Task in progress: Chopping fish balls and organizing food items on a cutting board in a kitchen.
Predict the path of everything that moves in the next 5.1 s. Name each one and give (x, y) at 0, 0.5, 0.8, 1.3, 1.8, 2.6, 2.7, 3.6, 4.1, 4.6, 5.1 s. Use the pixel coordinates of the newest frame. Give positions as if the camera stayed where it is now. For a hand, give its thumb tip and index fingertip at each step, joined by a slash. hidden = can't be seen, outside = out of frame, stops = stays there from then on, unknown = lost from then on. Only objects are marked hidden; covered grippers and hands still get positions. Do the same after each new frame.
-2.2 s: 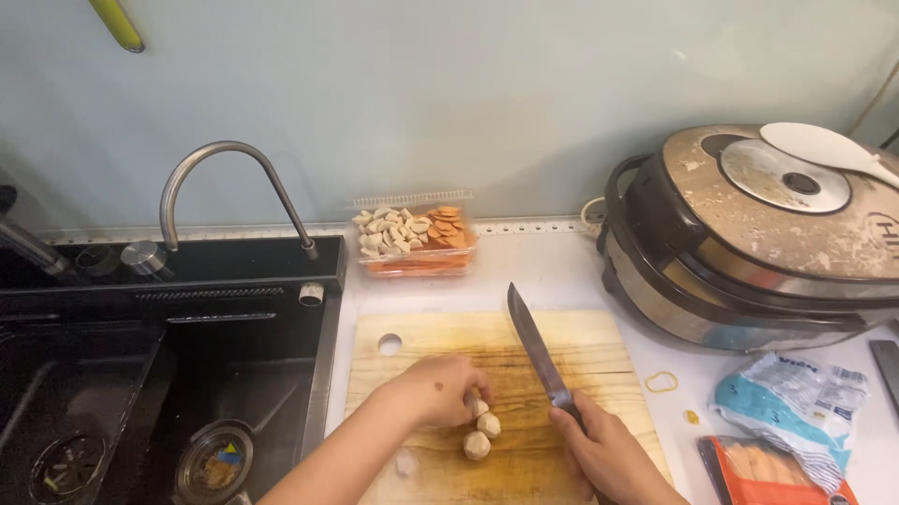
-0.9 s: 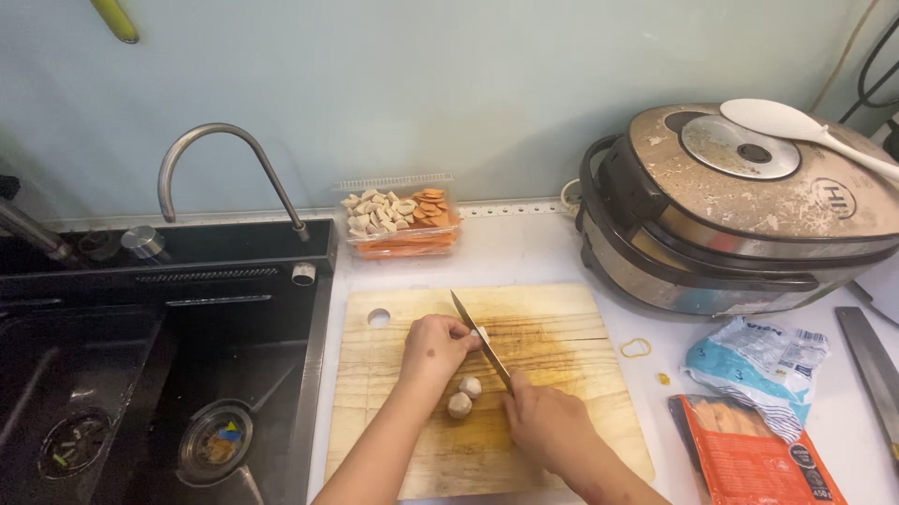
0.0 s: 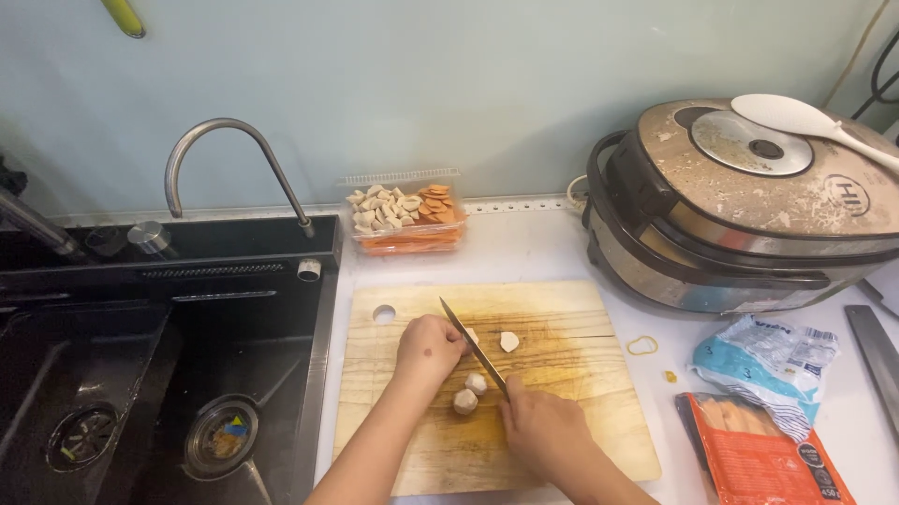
black-handled kitchen knife: (497, 380) (543, 373) (540, 380) (528, 374) (557, 361) (495, 349) (495, 345) (546, 347) (534, 364) (540, 369) (524, 373)
pale fish ball: (469, 337) (486, 334) (496, 333) (499, 332) (516, 331) (462, 332) (455, 324) hidden hidden hidden hidden
pale fish ball: hidden hidden (420, 372) (420, 372) (420, 372) hidden hidden (422, 374) (488, 328) stops
left hand: (462, 343)/(460, 343) (476, 339)/(466, 317) (505, 344)/(491, 342) (501, 337)/(490, 337) (524, 365)/(521, 330) (455, 292)/(474, 305) (460, 296)/(468, 301) (423, 379)/(423, 342) (490, 337)/(478, 325) (496, 328)/(490, 321) (489, 332)/(485, 325)
right hand: (503, 404)/(518, 397) (539, 393)/(550, 408) (541, 403)/(560, 402) (531, 391)/(544, 396) (554, 378)/(555, 390) (499, 377)/(496, 384) (499, 372)/(492, 372) (542, 364)/(537, 374) (528, 387)/(535, 400) (534, 389)/(546, 404) (525, 397)/(545, 397)

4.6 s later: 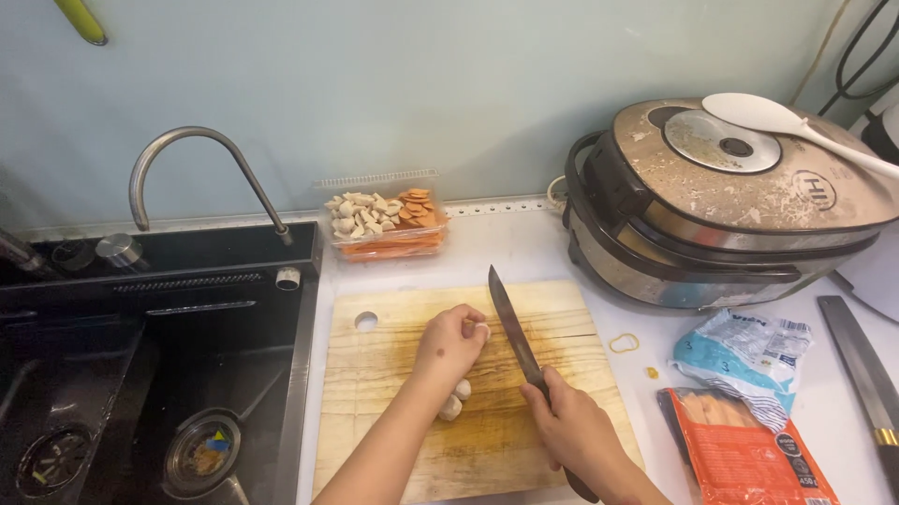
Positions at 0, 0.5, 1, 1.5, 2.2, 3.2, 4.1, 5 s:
black-handled kitchen knife: (530, 368) (515, 372) (499, 363) (514, 376) (496, 372) (519, 373) (537, 355) (521, 357)
pale fish ball: (482, 332) (477, 330) (478, 326) (467, 333) (462, 331) (489, 333) (481, 333) (400, 243)
left hand: (485, 328)/(479, 321) (479, 332)/(474, 326) (475, 327)/(469, 327) (467, 332)/(456, 338) (464, 334)/(454, 339) (492, 333)/(481, 332) (478, 344)/(487, 333) (479, 352)/(488, 349)
right hand: (524, 387)/(536, 402) (516, 395)/(536, 395) (500, 383)/(517, 383) (515, 399)/(531, 398) (496, 386)/(509, 396) (518, 386)/(535, 392) (538, 379)/(543, 383) (525, 383)/(527, 369)

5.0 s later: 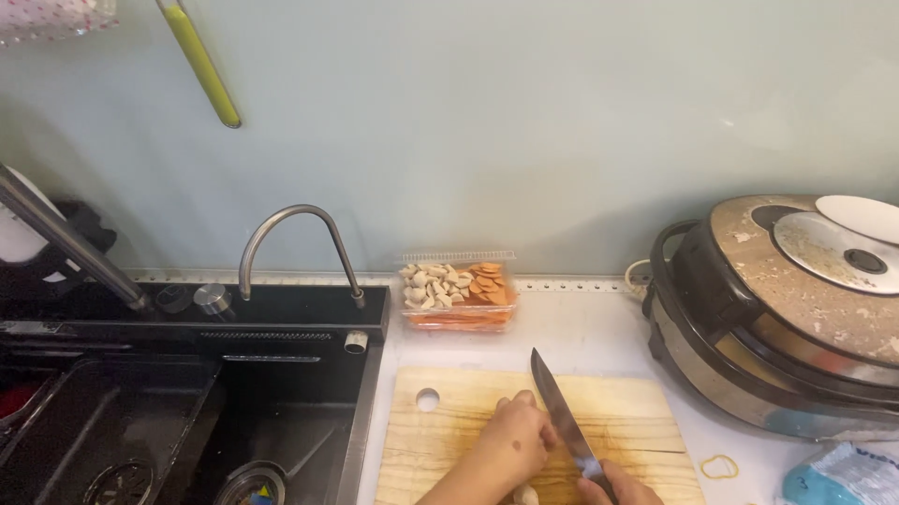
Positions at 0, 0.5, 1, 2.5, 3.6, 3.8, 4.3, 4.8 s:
black-handled kitchen knife: (580, 452) (579, 458) (578, 466) (567, 489) (565, 467) (568, 460) (566, 482) (558, 493)
pale fish ball: (464, 318) (425, 264) (436, 277) hidden hidden hidden hidden hidden
pale fish ball: (527, 495) (527, 495) (527, 495) (528, 439) (472, 455) (522, 442) (527, 443) (523, 449)
left hand: (540, 449)/(550, 447) (438, 269)/(438, 259) (451, 300)/(445, 282) (527, 444)/(517, 436) (473, 464)/(473, 439) (526, 449)/(516, 432) (522, 439)/(518, 436) (522, 442)/(517, 445)

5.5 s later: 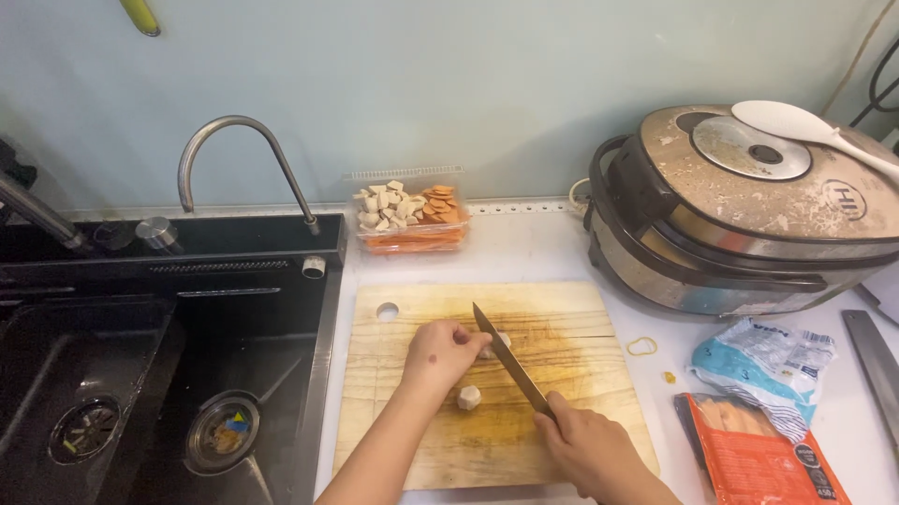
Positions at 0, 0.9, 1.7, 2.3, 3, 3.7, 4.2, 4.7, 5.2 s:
black-handled kitchen knife: (532, 394) (511, 396) (559, 381) (539, 383) (569, 371) (543, 326) (527, 319) (526, 315) (536, 322)
pale fish ball: (487, 345) (474, 359) (517, 346) (504, 341) (501, 345) (495, 341) (503, 343) (499, 343) (417, 203)
left hand: (483, 337)/(472, 343) (474, 357)/(467, 361) (520, 341)/(503, 345) (512, 344)/(496, 352) (500, 363)/(472, 350) (490, 341)/(493, 338) (490, 333)/(484, 333) (506, 355)/(503, 334) (412, 214)/(416, 202)
right hand: (540, 414)/(553, 422) (519, 423)/(536, 418) (559, 400)/(569, 414) (542, 404)/(560, 407) (572, 397)/(580, 411) (542, 350)/(547, 361) (514, 353)/(528, 340) (508, 351)/(512, 333) (518, 353)/(528, 338)

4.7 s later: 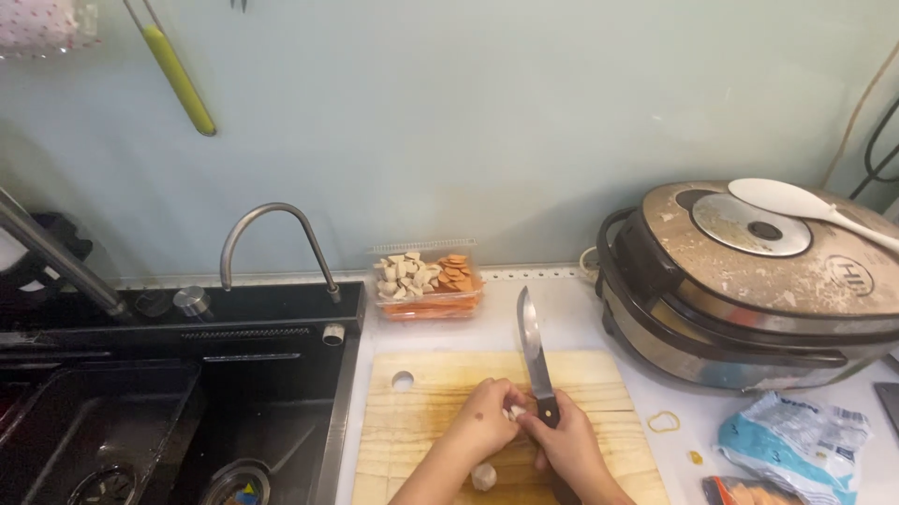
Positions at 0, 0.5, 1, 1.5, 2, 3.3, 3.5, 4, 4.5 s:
black-handled kitchen knife: (541, 382) (553, 387) (553, 395) (539, 426) (532, 455) (526, 467) (520, 465) (539, 475) (563, 459)
pale fish ball: (514, 411) (433, 267) hidden hidden hidden hidden hidden hidden hidden
pale fish ball: (483, 476) (483, 476) (483, 476) (490, 400) (492, 408) (484, 412) (483, 412) (487, 414) (528, 419)
left hand: (522, 424)/(518, 402) (428, 278)/(433, 267) (467, 334)/(467, 320) (500, 419)/(491, 397) (497, 406)/(491, 409) (483, 415)/(479, 411) (483, 415)/(477, 417) (486, 418)/(476, 414) (526, 414)/(513, 412)
right hand: (523, 420)/(527, 401) (535, 420)/(545, 404) (549, 426)/(548, 415) (542, 459)/(545, 421) (537, 487)/(554, 476) (532, 499)/(554, 497) (525, 498)/(546, 499) (545, 495)/outside (565, 485)/(588, 503)

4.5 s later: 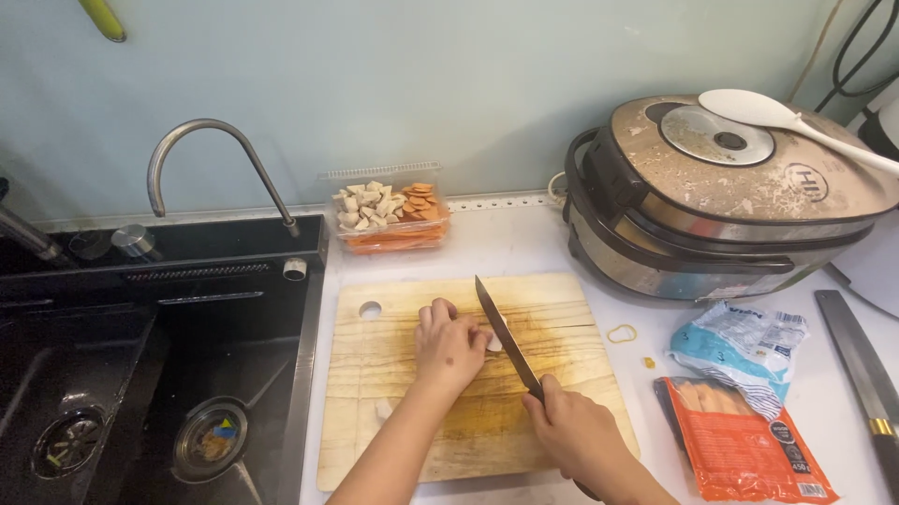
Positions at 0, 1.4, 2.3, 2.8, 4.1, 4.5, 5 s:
black-handled kitchen knife: (524, 372) (541, 337) (488, 322) (466, 308) (513, 322) stops
pale fish ball: (492, 341) (503, 336) (483, 351) (466, 345) (371, 208) hidden hidden
left hand: (489, 336)/(477, 335) (507, 358)/(497, 326) (449, 336)/(458, 321) (456, 327)/(463, 328) (373, 223)/(378, 201) (383, 210)/(350, 174) (405, 287)/(398, 279)
right hand: (526, 394)/(546, 408) (543, 359)/(553, 374) (474, 360)/(499, 353) (459, 343)/(466, 349) (503, 356)/(512, 338) (506, 357)/(515, 338) (516, 346)/(515, 322)

